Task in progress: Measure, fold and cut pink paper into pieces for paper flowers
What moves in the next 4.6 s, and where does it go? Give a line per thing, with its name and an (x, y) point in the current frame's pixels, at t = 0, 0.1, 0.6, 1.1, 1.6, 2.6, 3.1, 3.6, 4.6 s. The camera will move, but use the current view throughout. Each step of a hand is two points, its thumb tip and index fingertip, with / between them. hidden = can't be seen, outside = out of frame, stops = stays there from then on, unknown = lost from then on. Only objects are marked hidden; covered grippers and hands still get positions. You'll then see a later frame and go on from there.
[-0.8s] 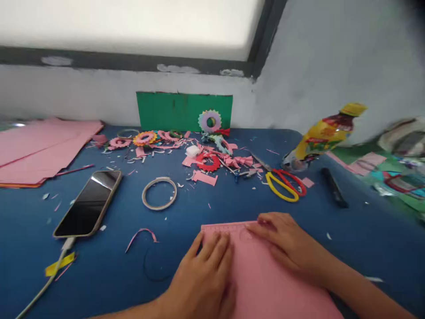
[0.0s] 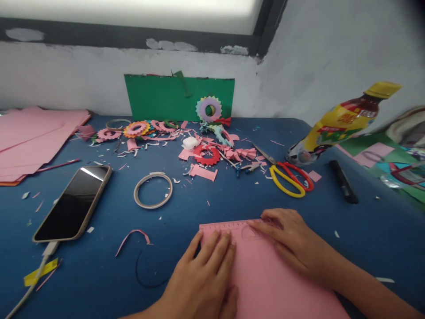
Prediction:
large pink paper sheet: (264, 279) (265, 279) (264, 279) (264, 279) (270, 286) (268, 281) (267, 277) (268, 279) (267, 284)
blue and silver drawing compass: (247, 167) (247, 167) (247, 167) (247, 167) (247, 167) (295, 150) (261, 201) (259, 207) (271, 191)
left hand: (239, 287)/(239, 244) (239, 287)/(239, 244) (238, 285)/(238, 244) (239, 287)/(238, 246) (242, 279)/(238, 249) (243, 270)/(242, 247) (245, 268)/(243, 244) (246, 270)/(245, 243) (242, 268)/(243, 244)
right hand: (277, 238)/(250, 222) (276, 238)/(250, 222) (276, 237)/(249, 221) (277, 238)/(249, 222) (274, 231)/(250, 225) (272, 159)/(272, 169) (247, 212)/(245, 222) (244, 217)/(244, 228) (253, 204)/(251, 217)

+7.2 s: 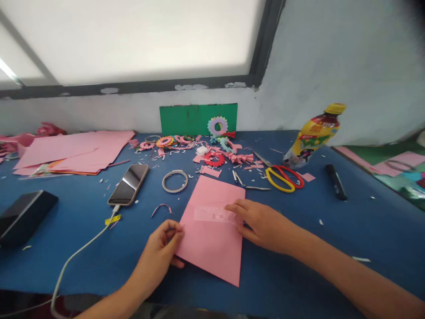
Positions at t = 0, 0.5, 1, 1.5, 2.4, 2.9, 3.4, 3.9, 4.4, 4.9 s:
large pink paper sheet: (214, 230) (213, 236) (211, 230) (209, 230) (209, 227) (209, 227) (209, 228) (209, 227) (200, 235) (191, 252)
clear plastic ruler: (224, 214) (221, 219) (218, 244) (218, 249) (209, 245) (209, 246) (209, 246) (210, 246) (227, 210) (186, 224)
left hand: (189, 229)/(182, 232) (189, 257)/(186, 237) (180, 276)/(184, 264) (173, 268)/(184, 265) (175, 266)/(191, 258) (176, 267)/(190, 258) (177, 266)/(190, 259) (177, 266)/(190, 257) (158, 246)/(172, 246) (158, 209)/(168, 220)
right hand: (238, 223)/(225, 211) (234, 226)/(222, 215) (228, 252)/(216, 240) (230, 257)/(219, 247) (218, 251)/(209, 244) (218, 251)/(209, 244) (218, 251)/(209, 243) (218, 251)/(210, 245) (233, 212)/(221, 209) (192, 217)/(178, 223)

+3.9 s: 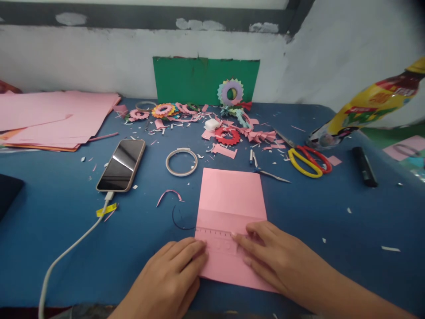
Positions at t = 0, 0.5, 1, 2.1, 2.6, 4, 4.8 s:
large pink paper sheet: (232, 220) (223, 231) (213, 250) (213, 245) (211, 242) stops
clear plastic ruler: (235, 243) (252, 199) (202, 217) (203, 189) stops
left hand: (197, 268)/(212, 256) (172, 248)/(188, 244) (165, 199)/(179, 212) (184, 198)/(189, 199) stops
right hand: (248, 250)/(232, 238) (261, 202)/(244, 198) (210, 209)/(192, 215) (200, 219)/(196, 183) (202, 220)/(198, 190) stops

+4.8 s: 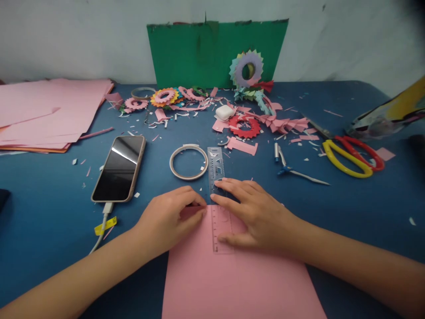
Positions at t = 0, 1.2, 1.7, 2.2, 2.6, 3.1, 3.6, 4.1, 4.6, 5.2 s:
large pink paper sheet: (238, 270) (240, 272) (248, 271) (248, 271) (243, 269) (229, 269) (227, 272) (225, 271) (226, 271) (226, 267)
clear plastic ruler: (220, 199) (220, 199) (219, 199) (219, 200) (226, 212) (234, 260) (227, 273) (223, 270) stops
small pink paper square: hidden (207, 214) (213, 275) (200, 234) (193, 213) (192, 215) (191, 222) (187, 229) (186, 228) (193, 242)
left hand: (198, 209)/(205, 210) (206, 229)/(208, 228) (221, 312)/(228, 314) unknown
right hand: (220, 236)/(212, 199) (221, 236)/(212, 200) (224, 254)/(212, 199) (223, 251)/(212, 199) (236, 221)/(220, 213) (231, 275)/(229, 264) (219, 280)/(218, 270) stops

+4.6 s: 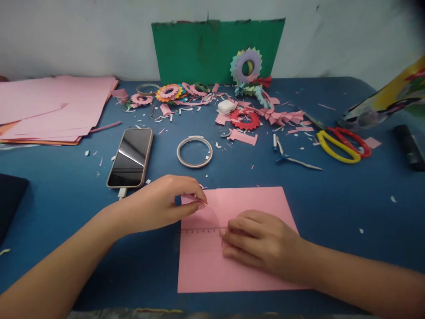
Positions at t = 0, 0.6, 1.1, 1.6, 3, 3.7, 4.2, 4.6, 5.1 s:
large pink paper sheet: (232, 239) (231, 240) (232, 239) (240, 241) (211, 222) (226, 227) stops
clear plastic ruler: (229, 240) (230, 240) (230, 241) (240, 191) (284, 177) (251, 153) outside (1, 153) (13, 158)
small pink paper square: (197, 204) (204, 214) (135, 234) (175, 185) (296, 122) outside (385, 81) (273, 157) (253, 193)
left hand: (201, 204)/(204, 209) (191, 210)/(198, 220) (150, 211)/(143, 221) (183, 169)/(182, 169) (217, 184)/(208, 175) (242, 144)/(238, 138) (12, 95)/(8, 92) unknown
right hand: (226, 246)/(224, 240) (226, 245)/(224, 239) (227, 245)/(224, 242) (254, 204)/(244, 195) (303, 139)/(297, 146) outside/(415, 105) (382, 108)/(359, 121) (300, 171)/(292, 176) (272, 188)/(265, 189)

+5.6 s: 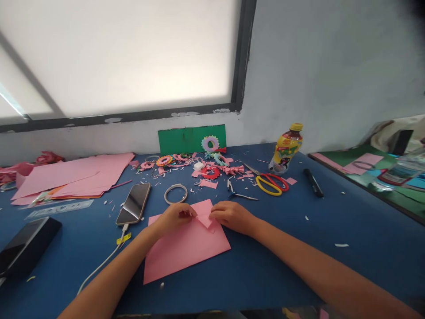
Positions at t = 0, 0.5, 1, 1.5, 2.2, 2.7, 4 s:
small pink paper square: (205, 217) (207, 221) (207, 221) (207, 220) (208, 221) (209, 218) (209, 205)
left hand: (192, 219)/(197, 218) (192, 223)/(201, 226) (194, 224)/(202, 229) (197, 225)/(203, 229) (188, 237)/(201, 226) (204, 226)/(202, 220) (209, 203)/(204, 212)
right hand: (216, 215)/(210, 222) (219, 216)/(211, 222) (217, 220)/(213, 224) (217, 222)/(213, 224) (229, 221)/(216, 220) (217, 221)/(214, 212) (220, 200)/(219, 204)

